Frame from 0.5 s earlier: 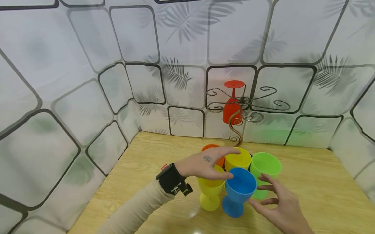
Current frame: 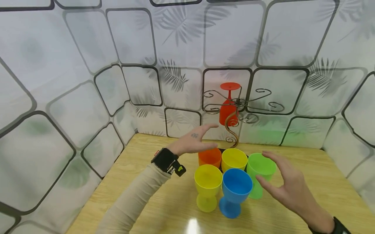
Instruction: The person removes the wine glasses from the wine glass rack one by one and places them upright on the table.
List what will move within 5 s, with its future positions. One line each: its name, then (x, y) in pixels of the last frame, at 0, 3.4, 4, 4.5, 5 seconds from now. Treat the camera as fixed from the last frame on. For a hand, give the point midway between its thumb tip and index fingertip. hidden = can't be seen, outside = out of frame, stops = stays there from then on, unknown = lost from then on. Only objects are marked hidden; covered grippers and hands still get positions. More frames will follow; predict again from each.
red plastic wine glass: (229, 109) (229, 109) (218, 110) (210, 115) (201, 120)
left hand: (218, 135) (225, 110) (216, 109) (207, 113) (199, 119)
right hand: (258, 166) (249, 148) (246, 149) (245, 151) (242, 152)

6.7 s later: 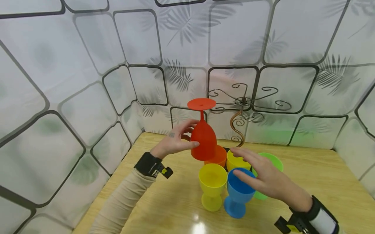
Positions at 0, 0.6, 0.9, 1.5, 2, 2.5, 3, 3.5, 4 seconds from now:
red plastic wine glass: (203, 135) (216, 144) (223, 151) (234, 160) (244, 171) (265, 175) (276, 182) (282, 183) (283, 190)
left hand: (201, 133) (214, 140) (221, 145) (230, 152) (242, 161) (249, 157) (259, 160) (260, 165) (268, 176)
right hand: (231, 160) (231, 163) (236, 165) (240, 175) (244, 194) (266, 184) (278, 179) (287, 181) (284, 183)

